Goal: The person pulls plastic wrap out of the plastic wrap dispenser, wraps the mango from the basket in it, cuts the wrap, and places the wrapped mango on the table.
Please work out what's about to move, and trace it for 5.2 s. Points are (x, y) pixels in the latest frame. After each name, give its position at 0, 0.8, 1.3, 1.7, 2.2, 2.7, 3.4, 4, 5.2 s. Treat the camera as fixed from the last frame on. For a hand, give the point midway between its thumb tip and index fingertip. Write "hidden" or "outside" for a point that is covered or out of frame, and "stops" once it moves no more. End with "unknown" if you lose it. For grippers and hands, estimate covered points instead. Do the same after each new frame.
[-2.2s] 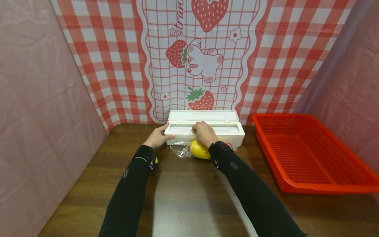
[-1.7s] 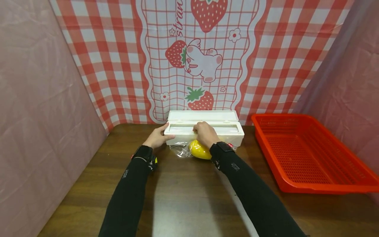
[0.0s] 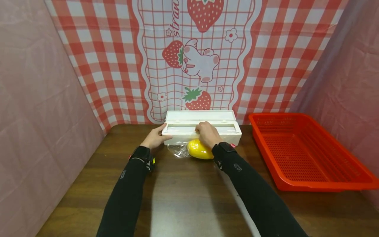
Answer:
right hand: (202, 132) (203, 132) (203, 132) (204, 132) (204, 133) (204, 132) (206, 133) (208, 132) (211, 133)

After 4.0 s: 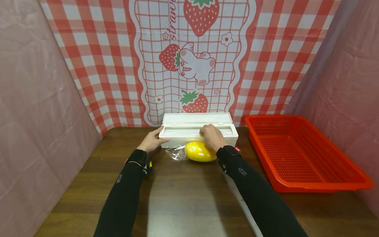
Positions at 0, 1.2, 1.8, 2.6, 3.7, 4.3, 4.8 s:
right hand: (205, 134) (208, 135) (209, 135) (211, 134) (216, 136) stops

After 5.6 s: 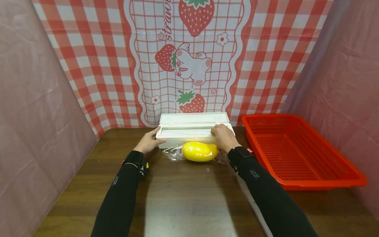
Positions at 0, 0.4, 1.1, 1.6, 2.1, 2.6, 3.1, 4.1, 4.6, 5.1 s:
right hand: (216, 136) (217, 136) (218, 138) (223, 136) (226, 136) (227, 135) (227, 135) (232, 135) stops

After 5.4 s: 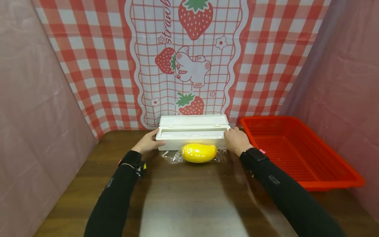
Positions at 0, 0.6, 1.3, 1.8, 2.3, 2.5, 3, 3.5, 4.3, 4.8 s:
yellow mango in clear plastic wrap: (199, 153) (199, 153) (194, 152) (196, 153) (197, 155) (197, 158) (197, 163) (198, 170) (200, 175) (201, 175)
left hand: (166, 135) (161, 136) (192, 145) (198, 150) (198, 156) (198, 158) (199, 164) (201, 170) (203, 171) (204, 178)
right hand: (230, 140) (222, 140) (204, 147) (203, 151) (205, 156) (204, 158) (203, 164) (204, 170) (203, 175) (204, 175)

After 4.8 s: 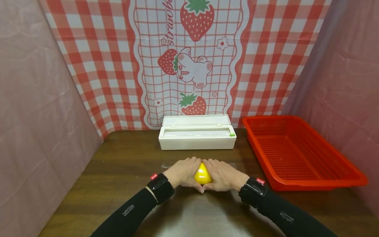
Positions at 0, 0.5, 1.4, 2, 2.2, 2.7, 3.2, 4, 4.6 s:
yellow mango in clear plastic wrap: (203, 174) (202, 175) (202, 174) (200, 173) (199, 170) (199, 154) (202, 141) (193, 149) (194, 152)
left hand: (206, 176) (206, 176) (208, 174) (205, 169) (201, 163) (183, 138) (173, 133) (192, 137) (194, 139)
right hand: (205, 174) (206, 174) (206, 173) (206, 174) (206, 172) (206, 158) (206, 146) (199, 155) (198, 157)

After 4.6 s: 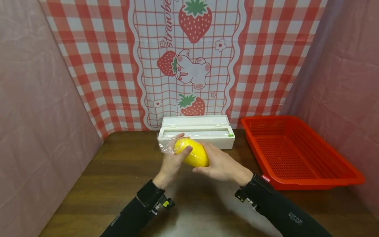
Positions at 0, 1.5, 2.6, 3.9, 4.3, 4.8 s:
yellow mango in clear plastic wrap: (192, 152) (193, 162) (194, 170) (195, 170) (195, 164) (192, 156)
left hand: (192, 139) (197, 150) (200, 172) (198, 172) (195, 168) (194, 162)
right hand: (197, 157) (197, 165) (197, 170) (199, 167) (203, 162) (203, 177)

